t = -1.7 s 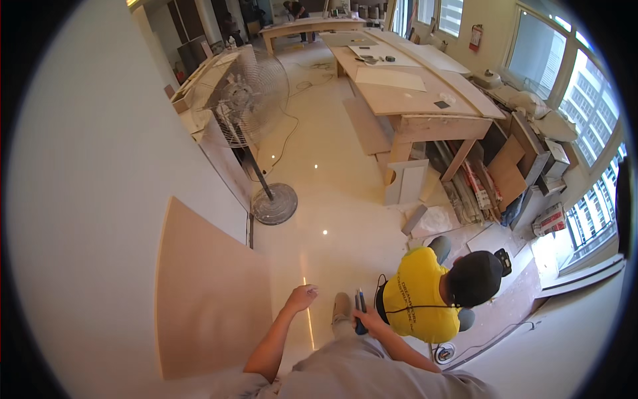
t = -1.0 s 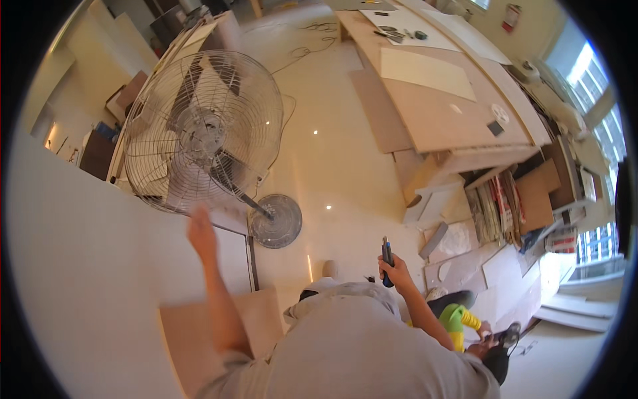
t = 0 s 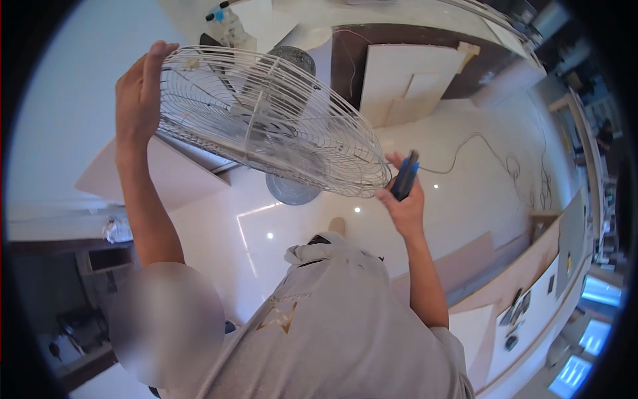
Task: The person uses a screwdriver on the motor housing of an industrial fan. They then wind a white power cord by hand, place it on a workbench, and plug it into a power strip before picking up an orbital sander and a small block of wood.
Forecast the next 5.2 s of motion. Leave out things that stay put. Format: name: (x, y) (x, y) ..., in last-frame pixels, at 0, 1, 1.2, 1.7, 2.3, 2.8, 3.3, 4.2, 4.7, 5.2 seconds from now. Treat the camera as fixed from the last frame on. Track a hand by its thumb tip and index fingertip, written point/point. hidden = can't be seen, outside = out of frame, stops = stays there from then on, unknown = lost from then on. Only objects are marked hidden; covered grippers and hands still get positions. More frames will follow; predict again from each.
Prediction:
metal pedestal fan: (271, 120) (285, 130) (295, 147) (272, 154) (265, 156) (291, 127) (260, 172) (290, 228) (256, 228) (277, 148)
blue and black utility knife: (406, 177) (393, 45) (409, 68) (407, 176) (405, 111) (343, 44) (285, 118) (303, 128) (314, 135) (318, 102)
left hand: (159, 45)/(173, 48) (204, 203)/(191, 181) (197, 248)/(182, 213) (126, 220)/(134, 193) (134, 165)/(142, 183) (182, 148)/(146, 162) (205, 180)/(168, 187) (231, 298)/(196, 290) unknown
right hand: (377, 186)/(396, 156) (392, 62)/(376, 37) (406, 81)/(390, 54) (403, 157)/(384, 147) (402, 124)/(388, 107) (341, 62)/(338, 62) (267, 113)/(268, 117) (311, 131)/(302, 132) (290, 131)/(293, 134) (295, 91)/(299, 96)

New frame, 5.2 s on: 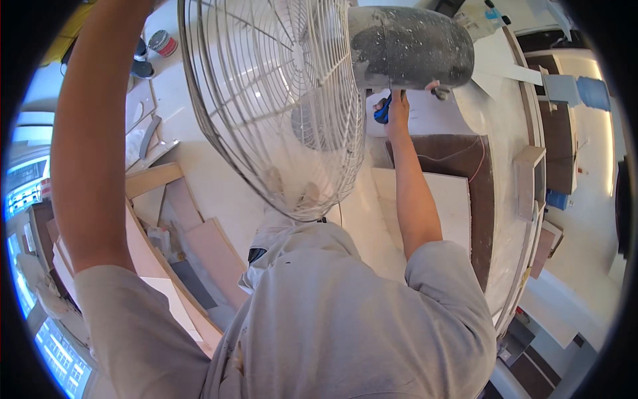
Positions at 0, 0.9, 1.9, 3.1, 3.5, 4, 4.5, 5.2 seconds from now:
metal pedestal fan: (324, 70) (336, 42) (326, 53) (353, 55) (353, 54) (362, 46) (377, 47) (376, 40)
blue and black utility knife: (384, 111) (392, 150) (368, 174) (366, 186) stops
right hand: (396, 84)/(389, 89) (394, 135)/(390, 129) (366, 163)/(361, 164) (363, 176)/(358, 176) stops

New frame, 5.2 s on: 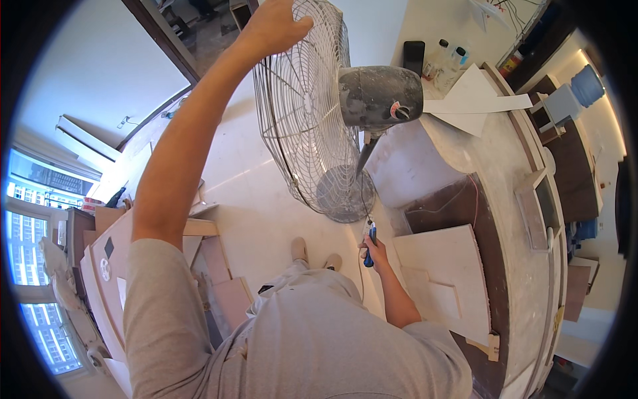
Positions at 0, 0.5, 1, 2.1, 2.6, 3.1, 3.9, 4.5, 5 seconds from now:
metal pedestal fan: (329, 105) (318, 122) (273, 144) (320, 115) (325, 118) (321, 117) (331, 118) (334, 115) (337, 119)
blue and black utility knife: (370, 244) (435, 150) (384, 152) (386, 130) (385, 137) (380, 130) (391, 143) (390, 159) (388, 171)
left hand: (310, 16)/outside (261, 113)/(249, 78) (187, 165)/(178, 137) (195, 120)/(187, 92) (194, 129)/(182, 101) (192, 136)/(180, 108) (196, 130)/(182, 99) (202, 129)/(192, 97) (209, 114)/(200, 84)
right hand: (367, 236)/(364, 239) (435, 137)/(427, 142) (367, 156)/(385, 136) (375, 124)/(373, 124) (371, 143)/(373, 122) (368, 144)/(369, 122) (375, 150)/(381, 127) (378, 154)/(379, 140) (379, 159)/(376, 156)

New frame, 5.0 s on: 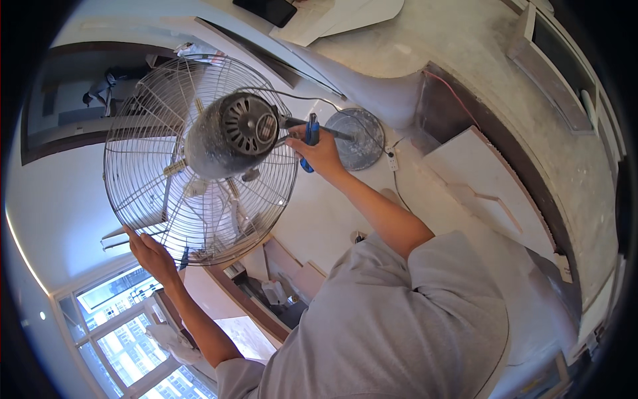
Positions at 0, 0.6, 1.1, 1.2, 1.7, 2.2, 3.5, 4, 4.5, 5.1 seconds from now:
blue and black utility knife: (311, 140) (284, 95) (277, 118) (279, 123) (277, 152) (289, 128) (268, 102) (266, 99) (264, 99) (269, 111)
left hand: (141, 236)/(125, 225) (130, 210)/(116, 202) (129, 210)/(117, 204) (129, 210)/(117, 204) (128, 210)/(117, 204) (129, 213)/(119, 206) stops
right hand: (288, 139)/(290, 135) (267, 102)/(270, 100) (259, 116)/(263, 109) (260, 123)/(265, 116) (268, 160)/(266, 151) (266, 132)/(270, 127) (251, 98)/(249, 91) (248, 91)/(249, 95) (246, 93)/(245, 95) (250, 104)/(252, 98)

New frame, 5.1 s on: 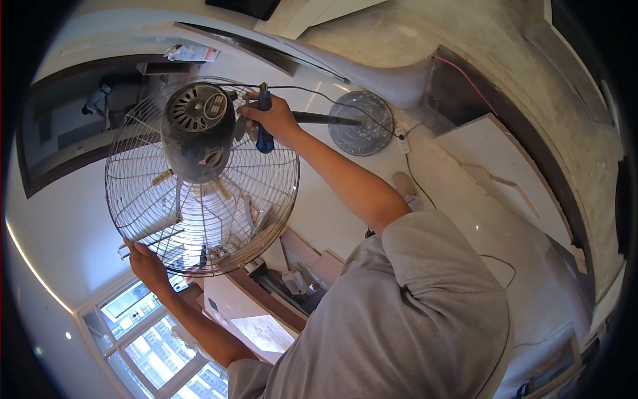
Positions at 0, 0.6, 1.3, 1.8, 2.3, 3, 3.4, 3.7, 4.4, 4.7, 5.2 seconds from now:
metal pedestal fan: (201, 168) (201, 166) (206, 162) (210, 159) (208, 156) (211, 157) (212, 159) (211, 160) (216, 157) stops
blue and black utility knife: (264, 117) (270, 128) (285, 148) (290, 148) (290, 164) (273, 163) (275, 165) (270, 172) (281, 188) (286, 182) (294, 168)
right hand: (241, 112)/(244, 104) (250, 124)/(250, 114) (264, 139)/(265, 130) (268, 139)/(269, 129) (275, 171)/(276, 164) (260, 179)/(261, 172) (261, 179)/(263, 166) (255, 181)/(258, 172) (257, 173)/(258, 176) (261, 175)/(265, 176) (270, 176)/(274, 164)

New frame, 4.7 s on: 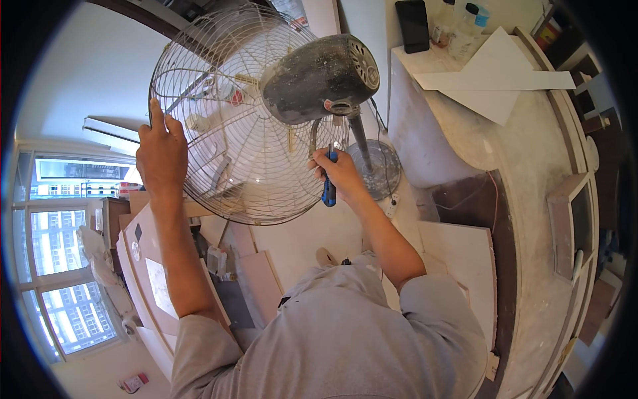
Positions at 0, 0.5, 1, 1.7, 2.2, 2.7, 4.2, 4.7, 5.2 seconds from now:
metal pedestal fan: (271, 105) (269, 104) (268, 102) (276, 100) (280, 106) (284, 97) (313, 91) stops
blue and black utility knife: (330, 176) (338, 170) (327, 159) (348, 178) (358, 176) (351, 183) (401, 226) (381, 336) (380, 375)
left hand: (169, 116)/(154, 99) (168, 116)/(154, 99) (167, 115)/(154, 97) (173, 108)/(155, 88) (183, 95)/(152, 76) (196, 100)/(157, 82) (345, 227)/(361, 235) (249, 285)/(251, 275) (345, 316)/(359, 301)
right hand: (316, 155)/(314, 158) (317, 160)/(322, 154) (316, 158)/(321, 150) (332, 159)/(334, 155) (345, 158)/(347, 154) (334, 169)/(336, 165) (393, 223)/(401, 214) (388, 323)/(390, 323) (383, 365)/(385, 365)

